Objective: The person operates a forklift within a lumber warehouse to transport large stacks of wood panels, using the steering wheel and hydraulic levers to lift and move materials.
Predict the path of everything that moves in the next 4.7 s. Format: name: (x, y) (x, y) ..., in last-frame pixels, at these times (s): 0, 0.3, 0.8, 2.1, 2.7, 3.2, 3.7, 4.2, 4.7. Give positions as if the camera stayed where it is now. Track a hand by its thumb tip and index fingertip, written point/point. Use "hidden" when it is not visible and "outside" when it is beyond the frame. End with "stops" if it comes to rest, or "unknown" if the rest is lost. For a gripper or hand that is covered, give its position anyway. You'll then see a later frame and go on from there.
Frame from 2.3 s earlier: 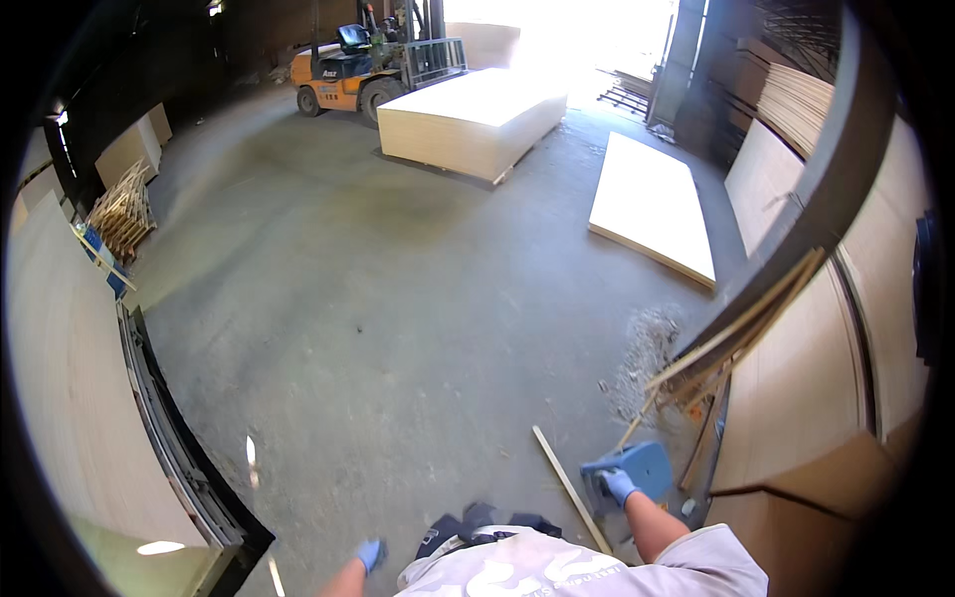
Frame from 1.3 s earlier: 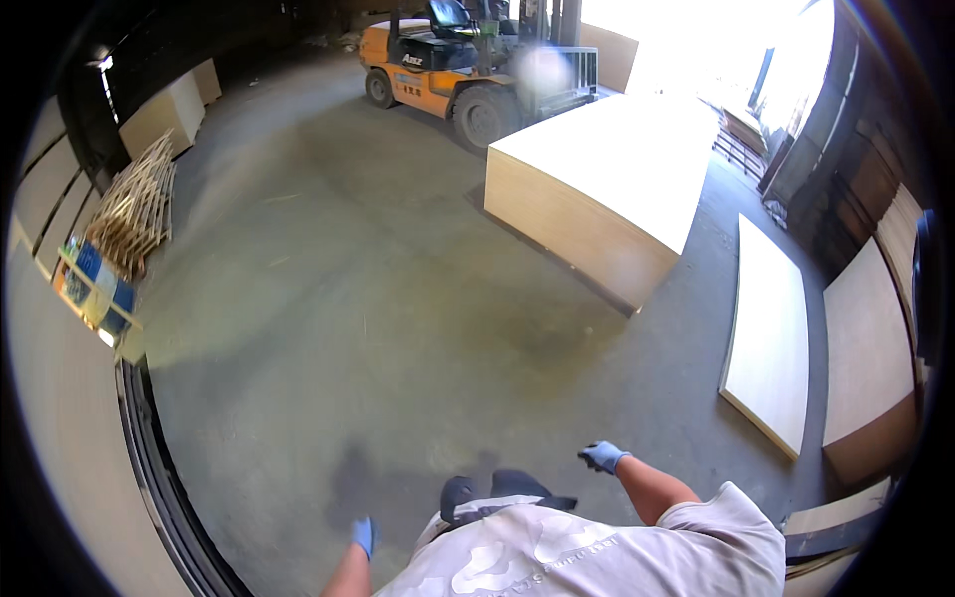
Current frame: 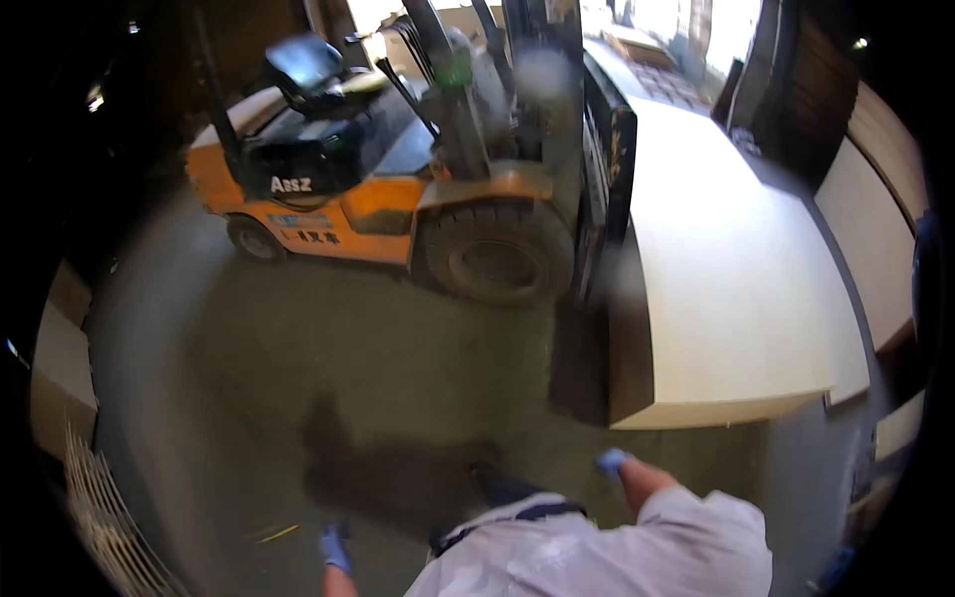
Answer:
orange forklift: (395, 172) (395, 172) (395, 172) (395, 172) (395, 172) (470, 154) stops
large stack of plywood panels: (716, 276) (716, 276) (716, 276) (716, 276) (716, 276) (716, 276) (716, 276) (494, 30) (480, 22)
black steering wheel: hidden (370, 26) (370, 26) (370, 26) (437, 78) (433, 66) (456, 119) (438, 92) (451, 150)
black-handled hydraulic lever: hidden hidden hidden (378, 52) (378, 52) (378, 52) (377, 82) (389, 117) (388, 165)
black-handled hydraulic lever: hidden hidden hidden (374, 51) (374, 51) (374, 51) (373, 90) (383, 134) (389, 196)
left hand: (328, 529)/(337, 528) (306, 435)/(311, 444) (304, 129)/(307, 129) (447, 70)/(450, 75) (423, 29)/(428, 28) (440, 20)/(443, 19) (380, 53)/(382, 49) (416, 33)/(418, 30) (413, 30)/(419, 26)
right hand: (572, 457)/(577, 458) (475, 125)/(476, 125) outside (439, 25)/(447, 30) (407, 109)/(410, 117) (407, 105)/(405, 110) (397, 61)/(397, 61) (388, 80)/(391, 79) (384, 81)/(395, 71)

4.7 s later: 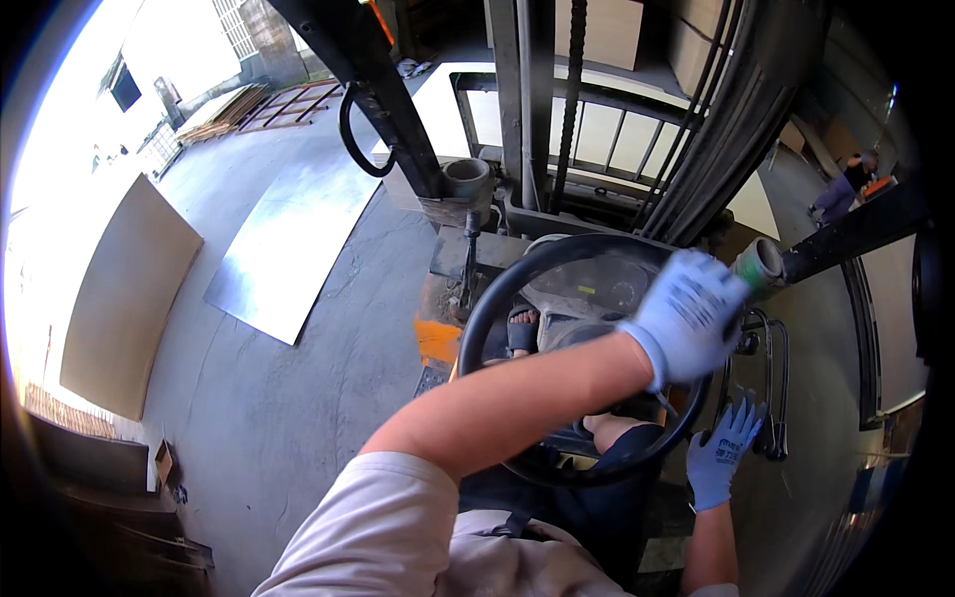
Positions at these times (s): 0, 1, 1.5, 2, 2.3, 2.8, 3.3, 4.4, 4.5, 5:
orange forklift: (567, 328) (590, 353) (637, 369) (659, 385) (643, 380) (635, 360) (649, 352) (670, 334) (665, 327) (689, 342)
large stack of plywood panels: (597, 134) (682, 197) (739, 161) (784, 193) (763, 191) (765, 163) (815, 189) (806, 196) (818, 202) (836, 220)
black steering wheel: (585, 361) (675, 427) (785, 443) (795, 440) (751, 431) (761, 433) (753, 441) (822, 416) (801, 401) (866, 431)
black-handled hydraulic lever: (721, 420) (746, 410) (746, 410) (746, 410) (760, 400) (787, 382) (772, 392) (841, 331) (843, 332) (864, 347)
black-handled hydraulic lever: (746, 407) (762, 391) (762, 391) (808, 371) (808, 364) (808, 351) (798, 366) hidden hidden hidden
left hand: (729, 328)/(734, 300) (686, 530)/(706, 518) (848, 400)/(859, 381) (868, 416)/(869, 409) (877, 423)/(881, 402) (870, 401)/(869, 393) (852, 438)/(856, 428) (886, 366)/(885, 365) (866, 408)/(868, 400) (903, 400)/(904, 396)
right hand: (710, 435)/(737, 396) (755, 383)/(768, 368) (798, 328)/(802, 315) (851, 374)/(854, 351) (850, 374)/(852, 356) (845, 376)/(849, 357) (837, 373)/(841, 358) (856, 361)/(856, 355) (855, 360)/(855, 354) (863, 361)/(863, 354)

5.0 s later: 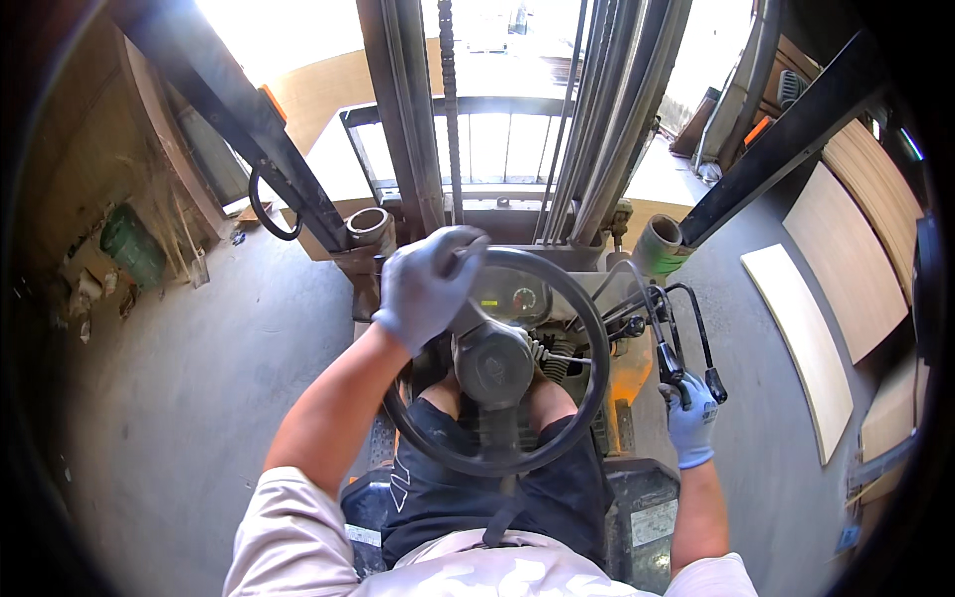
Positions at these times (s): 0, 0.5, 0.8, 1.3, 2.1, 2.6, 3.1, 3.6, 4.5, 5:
orange forklift: (492, 336) (470, 302) (456, 286) (453, 263) (471, 232) (510, 216) (520, 228) (472, 251) (438, 186) (426, 176)
large stack of plywood panels: (492, 164) (469, 138) (463, 133) (466, 124) (481, 113) (492, 117) (501, 128) (488, 139) (467, 119) (465, 114)
black steering wheel: (494, 363) (483, 313) (469, 292) (438, 275) (428, 233) (418, 188) (432, 196) (420, 201) (418, 204) (405, 188)
black-handled hydraulic lever: (670, 367) (679, 321) (631, 320) (631, 320) (641, 226) (640, 197) (647, 216) (646, 266) stops
black-handled hydraulic lever: hidden hidden (704, 342) (686, 242) (685, 261) (685, 261) (685, 261) (685, 261) (666, 135) (655, 108)
left hand: (480, 248)/(478, 238) (627, 227)/(621, 218) (649, 275)/(640, 260) (621, 320)/(614, 309) (611, 279)/(612, 263) (584, 253)/(588, 235) (594, 263)/(598, 245) (455, 93)/(457, 89) (352, 294)/(358, 266) (327, 257)/(334, 236)
right hand: (662, 386)/(672, 382) (681, 352)/(691, 347) (681, 317)/(689, 299) (679, 215)/(681, 211) (635, 284)/(657, 264) (614, 257)/(641, 257) (624, 278)/(649, 261) (629, 361)/(670, 335) (665, 206)/(712, 179) (648, 212)/(701, 161)

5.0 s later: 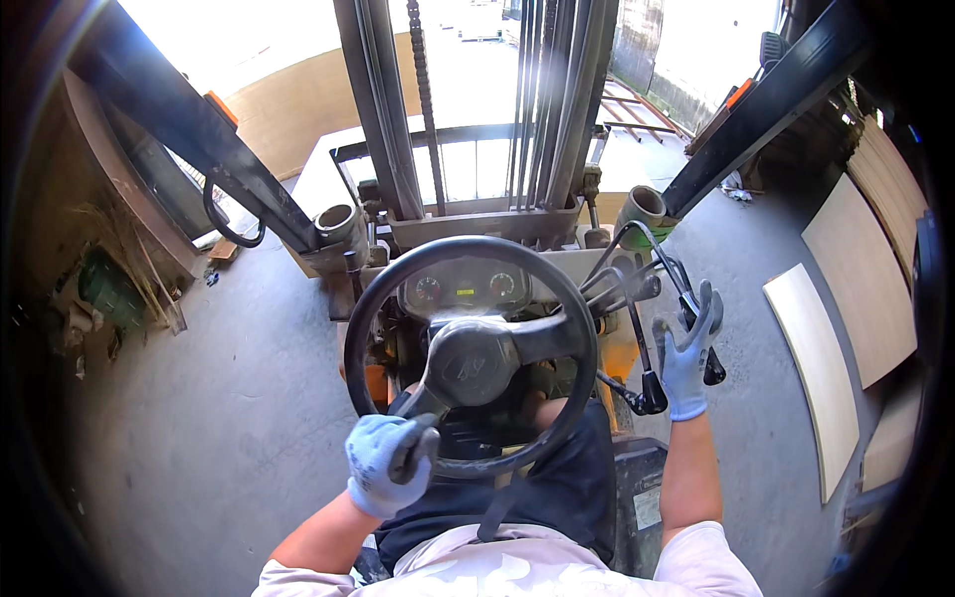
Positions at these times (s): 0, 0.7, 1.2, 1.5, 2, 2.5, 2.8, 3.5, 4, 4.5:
orange forklift: (477, 328) (563, 326) (576, 332) (509, 335) (409, 294) (418, 303) (390, 284) (408, 277) (300, 269) (241, 240)
large stack of plywood panels: (463, 167) (347, 111) stops
black steering wheel: (470, 360) (456, 345) (388, 319) (430, 371) (388, 284) (407, 300) (329, 258) (312, 233) (242, 247) (208, 232)
black-handled hydraulic lever: (652, 393) hidden hidden hidden hidden hidden (539, 417) (477, 360) stops
black-handled hydraulic lever: (692, 313) hidden hidden hidden hidden hidden (408, 188) stops
black-handled hydraulic lever: (712, 366) (712, 366) (722, 366) (729, 366) (497, 410) (321, 410) (266, 404) stops
left hand: (421, 435)/(428, 426) (479, 518)/(496, 497) (375, 176)/(383, 172) (404, 499)/(413, 492) (320, 266)/(322, 250) (533, 427)/(524, 405) (443, 346)/(452, 315) (298, 330)/(313, 325) (195, 314)/(200, 308) (218, 169)/(221, 179)
right hand: (654, 323)/(706, 285) (630, 357)/(669, 315) (587, 305)/(636, 247) (632, 368)/(696, 305) (638, 392)/(690, 336) (614, 404)/(675, 363) (530, 418)/(557, 398) (508, 365)/(531, 348) (425, 339)/(451, 330) (297, 405)/(322, 403)

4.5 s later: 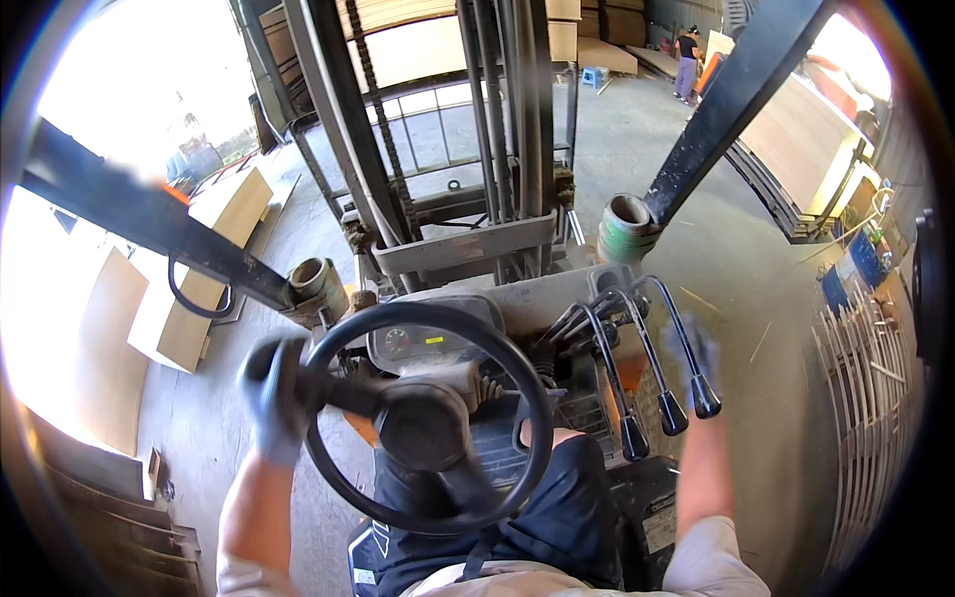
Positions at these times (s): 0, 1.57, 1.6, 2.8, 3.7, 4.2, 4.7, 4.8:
orange forklift: (470, 366) (464, 386) (463, 384) (384, 310) (325, 284) (324, 296) (309, 298) (295, 296)
black steering wheel: (425, 421) (433, 415) (432, 413) (313, 315) (301, 298) (282, 302) (279, 308) (285, 313)
black-handled hydraulic lever: (633, 437) (572, 412) (571, 408) (542, 390) (570, 358) (587, 362) (548, 448) (548, 448)
black-handled hydraulic lever: (671, 413) (616, 419) (614, 415) (580, 386) hidden hidden (502, 408) (480, 370)
left hand: (281, 339)/(303, 351) (370, 452)/(377, 449) (348, 429)/(358, 428) (416, 348)/(433, 332) (259, 323)/(270, 324) (283, 221)/(295, 222) (263, 249)/(272, 243) (251, 269)/(262, 265)
right hand: (687, 329)/(678, 320) (560, 413)/(577, 392) (560, 411)/(576, 390) (499, 384)/(530, 344) (482, 362)/(483, 321) (485, 360)/(493, 337) (426, 410)/(465, 378) (406, 384)/(459, 341)

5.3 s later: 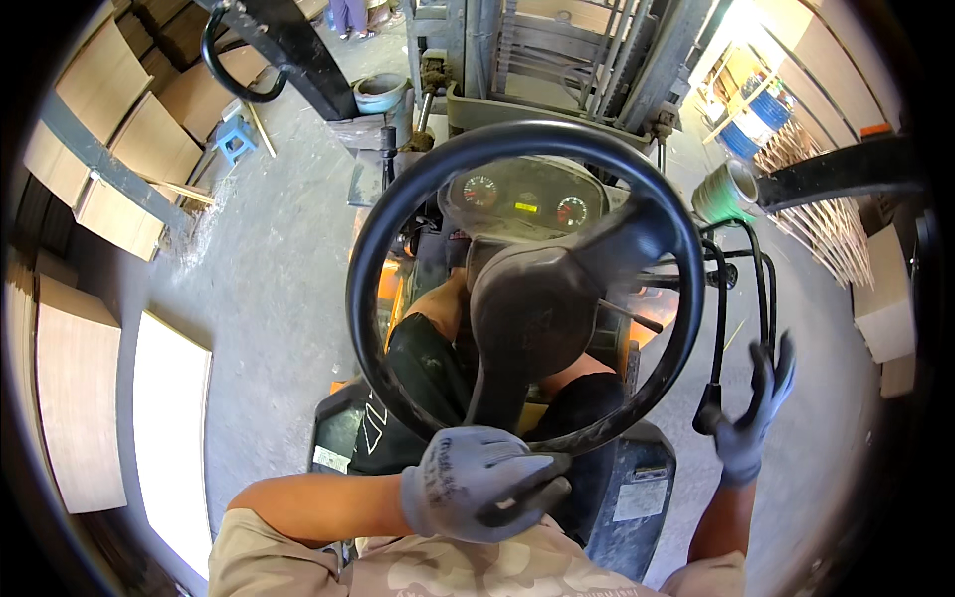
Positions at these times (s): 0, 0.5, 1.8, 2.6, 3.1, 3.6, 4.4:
orange forklift: (515, 284) (496, 280) (495, 300) (674, 326) (684, 310) (572, 253) (433, 99)
black steering wheel: (527, 301) (501, 296) (494, 303) (619, 316) (659, 310) (467, 240) (351, 107)
black-handled hydraulic lever: (709, 409) (725, 368) (746, 390) (614, 362) (635, 341) (659, 338) (625, 342)
black-handled hydraulic lever: (764, 381) hidden hidden (728, 386) (738, 383) (715, 390) hidden
left hand: (550, 494)/(560, 464) (407, 390)/(415, 366) (287, 280)/(357, 255) (612, 428)/(619, 416) (670, 372)/(682, 356) (271, 149)/(305, 162) outside
right hand: (706, 406)/(760, 347) (706, 389)/(735, 351) (705, 399)/(733, 366) (670, 405)/(710, 362) (682, 388)/(724, 351) (664, 371)/(708, 346) (580, 337)/(593, 331)

